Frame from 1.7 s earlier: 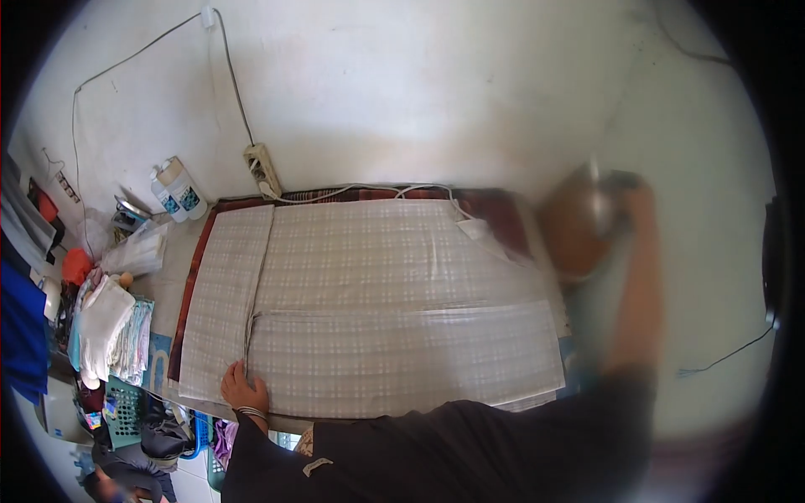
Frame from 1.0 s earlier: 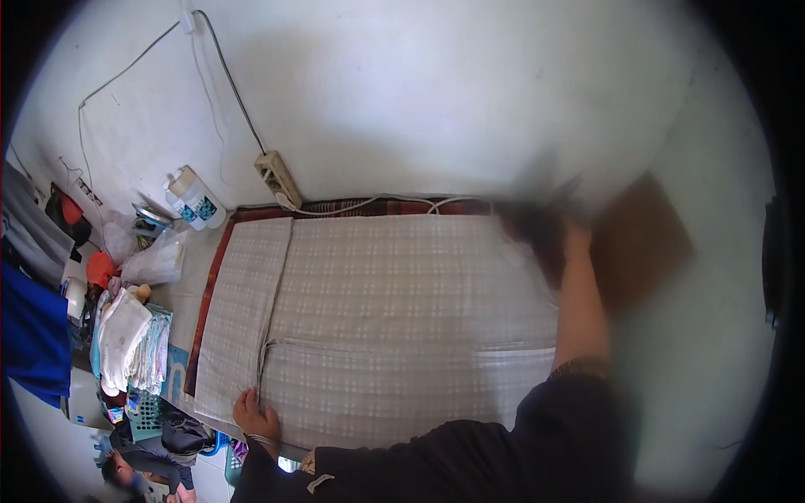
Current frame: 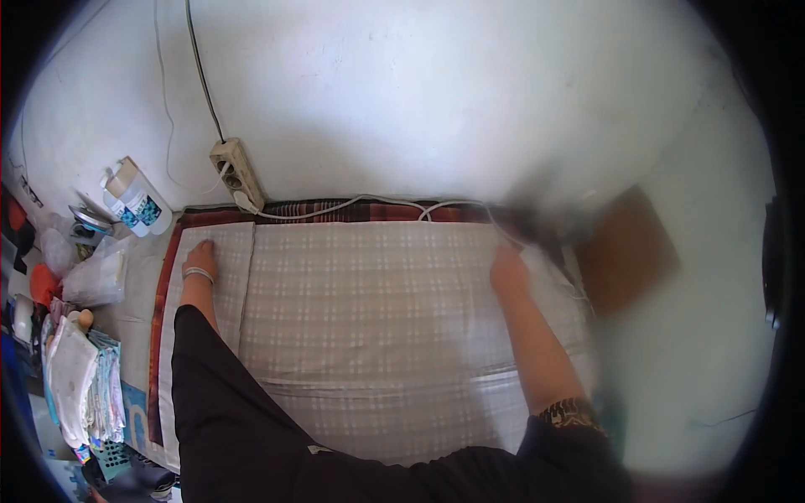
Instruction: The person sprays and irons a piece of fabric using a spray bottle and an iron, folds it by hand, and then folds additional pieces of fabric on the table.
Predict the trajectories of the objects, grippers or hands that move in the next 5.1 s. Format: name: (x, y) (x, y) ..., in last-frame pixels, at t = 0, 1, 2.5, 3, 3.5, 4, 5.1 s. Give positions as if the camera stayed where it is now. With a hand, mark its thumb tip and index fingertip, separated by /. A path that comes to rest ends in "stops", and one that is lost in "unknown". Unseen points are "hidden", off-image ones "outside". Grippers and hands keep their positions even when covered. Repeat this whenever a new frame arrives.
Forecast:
light grey checked fabric: (371, 333) (365, 393) (394, 403) (352, 402) (325, 402) (330, 396) (351, 402)
left hand: (208, 258)/(212, 245) (154, 417)/(147, 410) (207, 458)/(212, 453) (161, 445)/(164, 436) (167, 449)/(169, 448) (208, 399)/(196, 369) (160, 341)/(158, 345)
right hand: (495, 260)/(497, 255) (593, 381)/(600, 373) (589, 425)/(594, 414) (583, 412)/(586, 398) (520, 417)/(532, 400) (316, 413)/(314, 384) (413, 386)/(427, 359)

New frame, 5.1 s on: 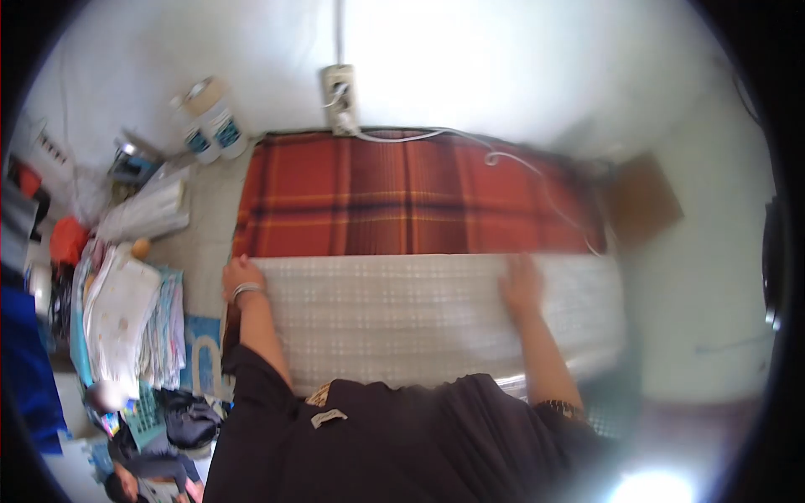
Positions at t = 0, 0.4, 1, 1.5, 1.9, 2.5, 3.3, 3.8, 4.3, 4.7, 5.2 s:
light grey checked fabric: (421, 317) (420, 311) (405, 311) (411, 308) (382, 286) stops
white spray bottle with green trigger: hidden hidden hidden hidden hidden (556, 418) (635, 369) (613, 325) (537, 325) (348, 300) (299, 340)
left hand: (246, 256)/(239, 263) (237, 249)/(235, 260) (215, 253)/(212, 261) unknown
right hand: (500, 279)/(510, 256) (551, 259)/(554, 245) (569, 256)/(578, 242) (560, 316)/(569, 304) (596, 388)/(598, 387) (560, 403)/(557, 392) (632, 350)/(629, 341) (600, 302)/(594, 292) (506, 290)/(502, 280) (278, 278)/(275, 267) (238, 348)/(238, 337)

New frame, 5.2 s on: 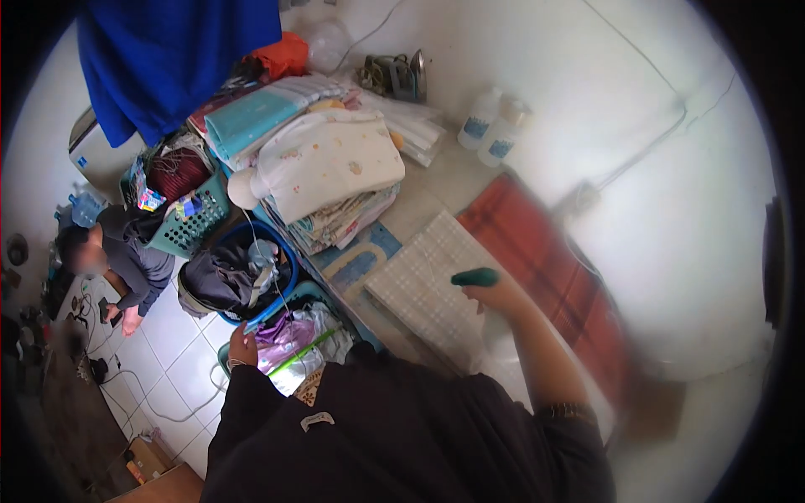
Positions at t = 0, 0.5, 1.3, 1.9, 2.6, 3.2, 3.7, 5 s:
clothes iron: (645, 365) (645, 365) (645, 365) (645, 365) (645, 365) (653, 378) (558, 416) (392, 307)
white spray bottle with green trigger: (494, 321) (522, 355) (572, 441) (636, 457) (612, 346) stops
left hand: (249, 334)/(243, 323) (290, 303)/(286, 288) (449, 332)/(452, 312) (497, 377)/(496, 351) (474, 379)/(484, 351) (478, 382)/(477, 357) (467, 339)/(467, 315) (301, 274)/(297, 279)
right hand: (466, 289)/(464, 281) (512, 315)/(510, 309) (579, 416)/(578, 414) (643, 438)/(646, 430) (633, 379)/(632, 377) (665, 372)/(665, 371) (563, 420)/(570, 416) (388, 311)/(407, 298)

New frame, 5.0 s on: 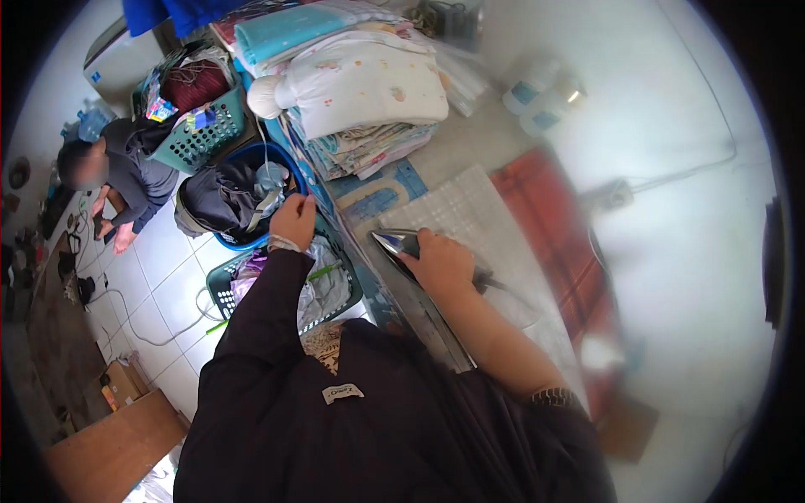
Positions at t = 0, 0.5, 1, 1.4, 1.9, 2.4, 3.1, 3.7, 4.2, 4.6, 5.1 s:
clothes iron: (409, 254) (405, 234) (424, 244) (446, 230) (463, 216) (494, 198) (480, 275) (518, 239) (474, 302) (504, 354) (543, 293)
left hand: (314, 199)/(308, 204) (277, 233)/(274, 238) (303, 230)/(299, 231) (387, 216)/(379, 217) stops
right hand: (405, 257)/(428, 247) (399, 222)/(420, 212) (420, 227)/(441, 216) (443, 215)/(466, 207) (465, 202)/(481, 192) (495, 176)/(509, 175) (486, 267)/(501, 262) (523, 226)/(535, 224) (485, 299)/(498, 297) (505, 351)/(524, 352) (546, 282)/(560, 283)

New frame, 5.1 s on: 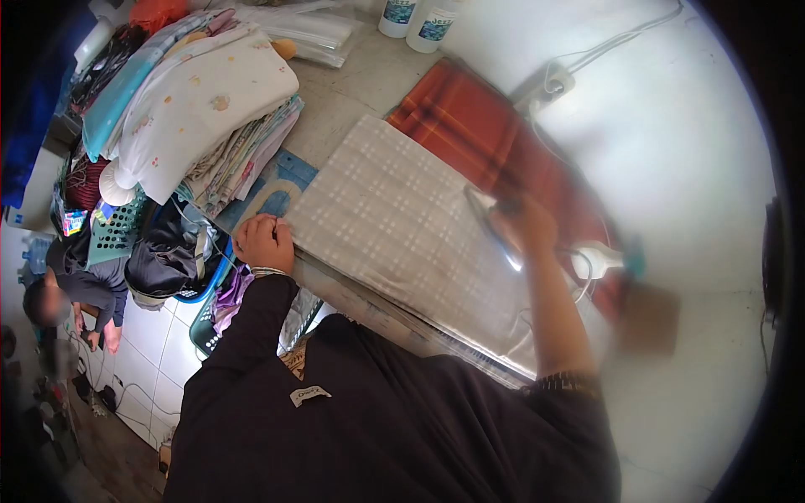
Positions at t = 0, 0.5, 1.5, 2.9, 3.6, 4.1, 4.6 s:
clothes iron: (499, 226) (479, 299) (518, 358) (583, 393) (587, 394) (583, 370) (587, 391)
left hand: (281, 224)/(277, 225) (281, 224)/(277, 223) (279, 221)/(274, 223) (496, 326)/(502, 298) stops
right hand: (496, 215)/(514, 209) (479, 294)/(493, 283) (511, 361)/(528, 358) (580, 392)/(587, 385) (586, 393)/(592, 388) (581, 374)/(586, 363) (585, 391)/(592, 389)

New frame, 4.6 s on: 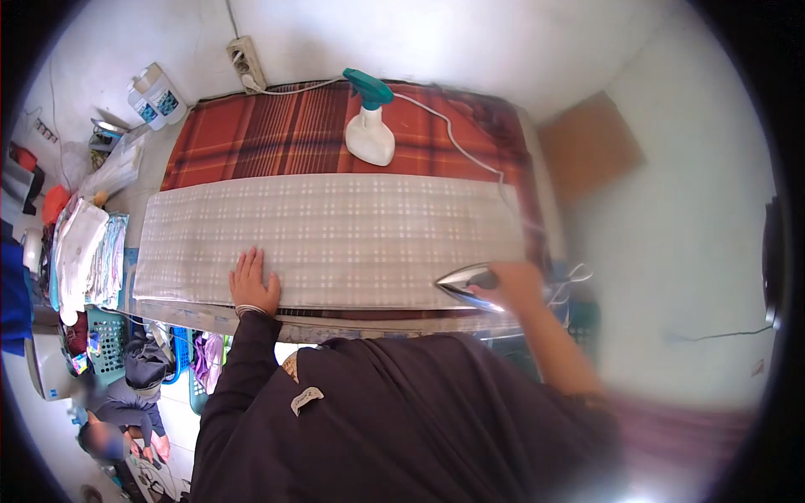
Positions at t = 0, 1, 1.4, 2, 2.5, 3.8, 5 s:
light grey checked fabric: (330, 241) (330, 241) (330, 241) (330, 241) (330, 241) (323, 234) (295, 233)
clothes iron: (478, 287) (426, 279) (509, 202) (502, 196) (477, 122) stops
right hand: (474, 288)/(494, 278) (420, 270)/(440, 259) (502, 178)/(520, 172) (500, 184)/(520, 175) (491, 118)/(495, 108) (521, 269)/(520, 265) (312, 253)/(319, 232)

